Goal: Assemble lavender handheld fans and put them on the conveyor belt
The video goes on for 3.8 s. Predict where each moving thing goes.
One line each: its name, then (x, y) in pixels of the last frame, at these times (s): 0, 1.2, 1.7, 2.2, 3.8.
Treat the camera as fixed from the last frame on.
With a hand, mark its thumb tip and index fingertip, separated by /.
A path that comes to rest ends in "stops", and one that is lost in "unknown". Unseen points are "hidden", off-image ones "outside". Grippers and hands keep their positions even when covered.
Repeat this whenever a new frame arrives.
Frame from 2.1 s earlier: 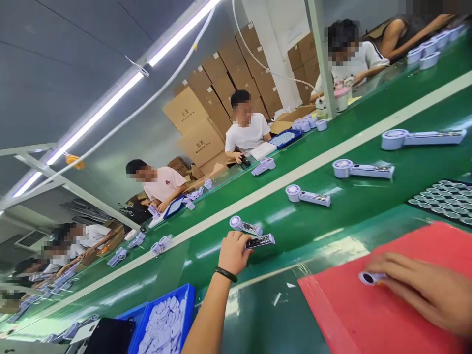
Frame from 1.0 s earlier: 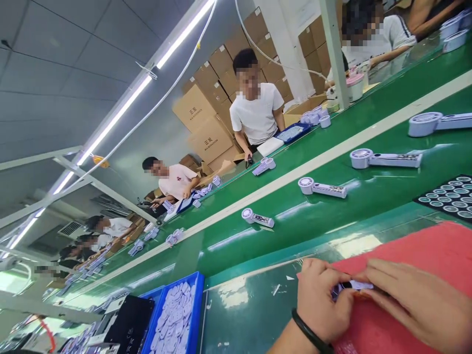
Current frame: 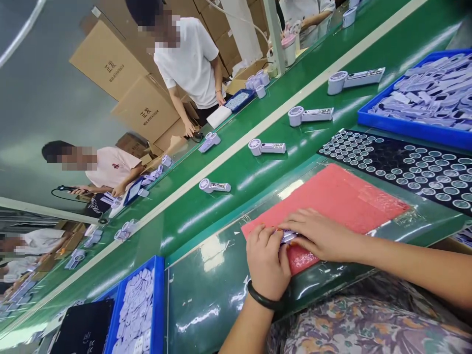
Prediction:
lavender handheld fan: (286, 238) (200, 195) stops
lavender handheld fan: (215, 186) (221, 184) (250, 196) (282, 232) (293, 249)
lavender fan handle cover: hidden hidden hidden (296, 217) (299, 242)
left hand: (282, 246)/(286, 235) (212, 191)/(220, 174) (248, 204)/(244, 196) (292, 237)/(278, 222) (292, 251)/(295, 241)

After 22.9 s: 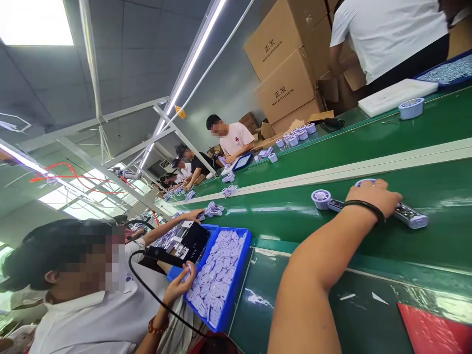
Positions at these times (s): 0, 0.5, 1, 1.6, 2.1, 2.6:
lavender handheld fan: (333, 204) (354, 197) hidden hidden hidden hidden

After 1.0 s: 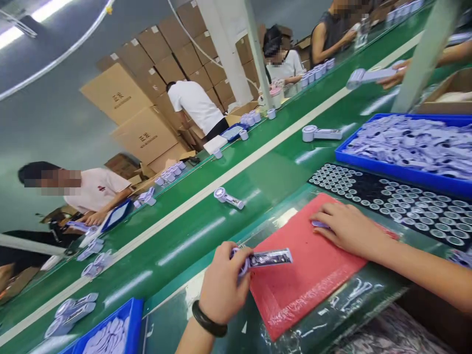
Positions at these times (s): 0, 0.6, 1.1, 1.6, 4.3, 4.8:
lavender handheld fan: (260, 259) (288, 271) (293, 276) (297, 281) hidden hidden
lavender fan handle cover: (322, 225) (293, 264) (295, 271) (297, 277) hidden hidden
left hand: (245, 272)/(254, 251) (284, 280)/(284, 266) (350, 210)/(360, 194) (285, 289)/(293, 274) unknown
right hand: (319, 227)/(315, 223) (288, 266)/(287, 263) unknown

